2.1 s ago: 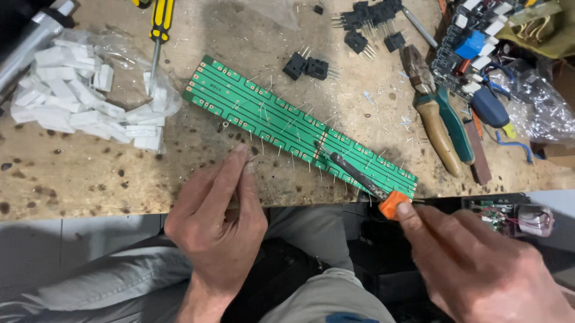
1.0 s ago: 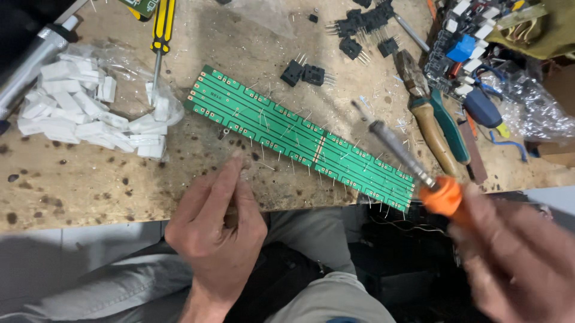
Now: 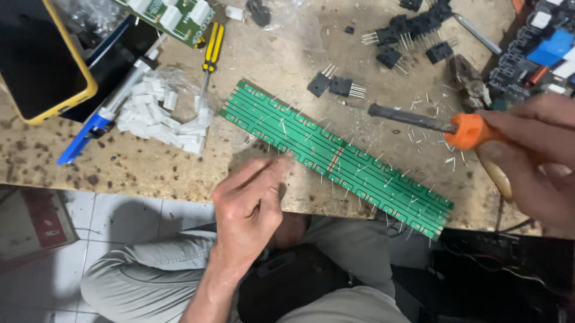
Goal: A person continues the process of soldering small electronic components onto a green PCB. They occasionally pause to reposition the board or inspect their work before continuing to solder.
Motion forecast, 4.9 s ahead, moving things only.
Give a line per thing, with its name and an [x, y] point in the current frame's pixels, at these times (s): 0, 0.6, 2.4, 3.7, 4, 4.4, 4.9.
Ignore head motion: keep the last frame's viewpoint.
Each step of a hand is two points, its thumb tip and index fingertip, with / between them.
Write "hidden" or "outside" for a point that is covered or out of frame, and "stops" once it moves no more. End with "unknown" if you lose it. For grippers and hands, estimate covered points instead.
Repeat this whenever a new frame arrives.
orange-handled soldering iron: [460, 130] [409, 128] [505, 57] [421, 169] [421, 165] [419, 165] [417, 171]
short piece of solder wire: [293, 164] [374, 184] [245, 144] [300, 135] stops
left hand: [263, 178]/[290, 160] [363, 188]/[366, 166] [242, 152]/[227, 133] [286, 138]/[288, 115] stops
right hand: [492, 141]/[477, 115] [381, 181]/[389, 190] [490, 92]/[474, 64] [437, 190]/[441, 159] [435, 191]/[440, 157] [433, 192]/[439, 157] [432, 202]/[440, 164]

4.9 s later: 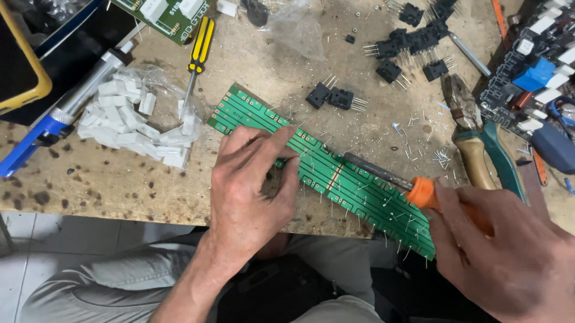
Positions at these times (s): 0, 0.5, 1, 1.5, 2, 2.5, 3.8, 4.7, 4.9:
orange-handled soldering iron: [418, 190] [420, 186] [417, 185] [417, 191] [412, 195] [439, 188] [411, 200] [384, 222] [376, 224]
short piece of solder wire: [305, 153] [303, 152] [302, 153] [300, 153] [294, 153] [291, 160] [305, 152] stops
left hand: [288, 155]/[297, 131] [290, 156]/[296, 131] [288, 155]/[295, 131] [287, 156]/[293, 131] [280, 154]/[283, 131] [278, 159]/[280, 137] [289, 151]/[296, 133] [291, 152]/[298, 135] [294, 151]/[300, 138]
right hand: [433, 223]/[442, 185] [438, 207]/[445, 197] [441, 225]/[433, 193] [455, 231]/[432, 201] [431, 221]/[431, 208] [464, 222]/[464, 190] [431, 230]/[428, 196] [392, 262]/[399, 228] [380, 262]/[395, 229]

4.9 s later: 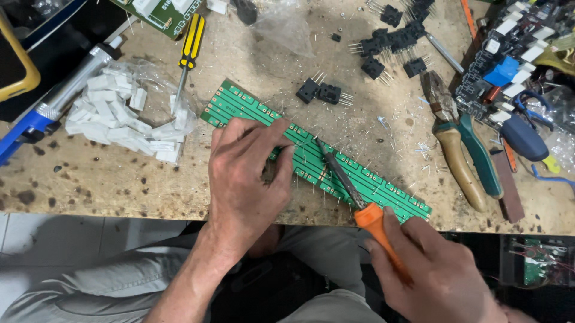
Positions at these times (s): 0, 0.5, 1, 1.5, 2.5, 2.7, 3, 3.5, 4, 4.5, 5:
orange-handled soldering iron: [367, 213] [364, 215] [372, 212] [372, 213] [419, 189] [405, 192] [401, 187] [404, 184] [404, 181] [409, 189] [411, 182]
short piece of solder wire: [301, 143] [301, 142] [299, 144] [297, 144] [278, 162] [282, 165] [287, 162] [289, 161] [285, 161] stops
left hand: [287, 143]/[293, 129] [286, 142]/[291, 127] [286, 143]/[293, 128] [285, 145]/[291, 127] [266, 161]/[262, 146] [270, 165]/[269, 146] [277, 163]/[275, 144] stops
right hand: [371, 248]/[385, 216] [368, 249]/[380, 221] [382, 246]/[388, 221] [379, 249]/[387, 217] [441, 212]/[442, 184] [426, 215]/[424, 184] [420, 208]/[421, 180] [423, 204]/[421, 175] [424, 199]/[425, 172] [434, 214]/[433, 178] [434, 212]/[438, 172]

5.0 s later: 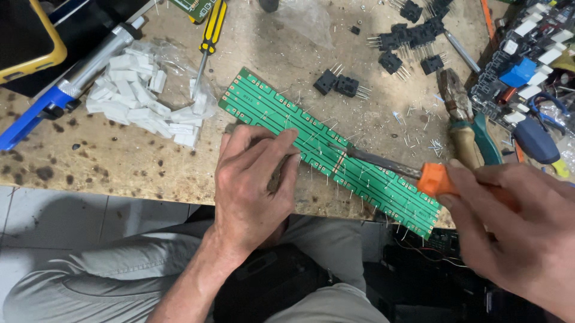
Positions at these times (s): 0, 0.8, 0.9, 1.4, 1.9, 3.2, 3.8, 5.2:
orange-handled soldering iron: [428, 178] [417, 172] [416, 172] [417, 173] [415, 174] [437, 187] [413, 187] [441, 177]
short piece of solder wire: [305, 150] [306, 151] [306, 151] [308, 150] [309, 150] [304, 152] [296, 133] [297, 146]
left hand: [294, 150]/[296, 133] [293, 150]/[297, 135] [294, 150]/[298, 134] [295, 149]/[300, 135] [296, 151]/[303, 134] [292, 151]/[290, 135] [281, 131]/[286, 118] [288, 152]/[290, 137]
right hand: [450, 208]/[457, 168] [439, 193]/[439, 165] [441, 191]/[438, 165] [454, 207]/[442, 172] [451, 210]/[442, 175] [455, 214]/[465, 170] [429, 211]/[438, 184] [455, 197]/[463, 178]

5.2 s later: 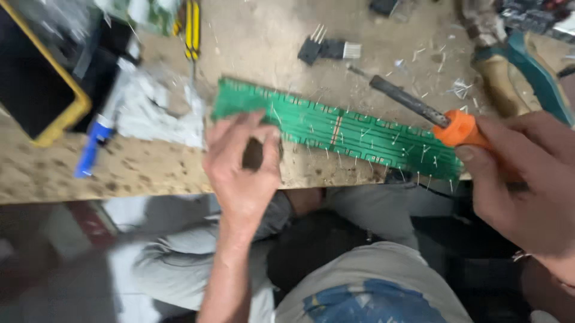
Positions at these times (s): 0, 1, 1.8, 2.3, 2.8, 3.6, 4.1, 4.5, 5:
orange-handled soldering iron: [453, 127] [469, 131] [548, 119] [528, 54] [421, 146] [375, 178] [388, 165] [451, 177] [432, 178]
long green circuit board: [336, 131] [336, 131] [354, 132] [362, 128] [361, 118] [359, 124] stops
short piece of solder wire: [278, 125] [295, 84] [250, 87] [239, 159] [276, 184] [332, 221] [317, 180] [305, 147] [312, 133]
left hand: [271, 132]/[267, 118] [284, 86]/[280, 68] [239, 99]/[219, 72] [228, 168]/[205, 144] [231, 176]/[212, 157] [313, 227]/[300, 201] [301, 199]/[285, 174] [293, 157]/[287, 131] [299, 145]/[294, 124]
right hand: [469, 148]/[480, 124] [479, 151]/[483, 141] [481, 126]/[494, 111] [477, 71]/[490, 50] [420, 177]/[419, 136] [348, 218]/[345, 209] [377, 199]/[376, 173] [475, 200]/[474, 170] [453, 194]/[449, 170]

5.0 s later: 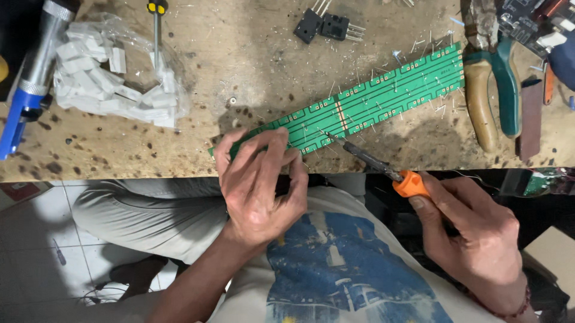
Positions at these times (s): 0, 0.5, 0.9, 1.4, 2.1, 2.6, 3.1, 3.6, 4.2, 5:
orange-handled soldering iron: [405, 182] [399, 181] [398, 183] [399, 184] [383, 195] [384, 197] [399, 198] [393, 193] stops
short piece of solder wire: [306, 145] [303, 144] [302, 145] [299, 146] [296, 144] [293, 148] [289, 154] [299, 149] stops
left hand: [291, 153]/[290, 137] [291, 150]/[286, 133] [290, 151]/[283, 132] [285, 149]/[281, 132] [281, 151]/[284, 134] [278, 154]/[277, 140] [273, 155]/[275, 149] [284, 153]/[287, 139] [282, 154]/[285, 136] [284, 153]/[286, 141]
right hand: [421, 198]/[421, 177] [413, 200]/[415, 178] [408, 197]/[415, 178] [417, 193]/[418, 198] [403, 211]/[395, 205] [407, 218]/[396, 204] [417, 214]/[413, 211] [412, 214]/[405, 197] [439, 218]/[414, 196] [428, 225]/[408, 202]

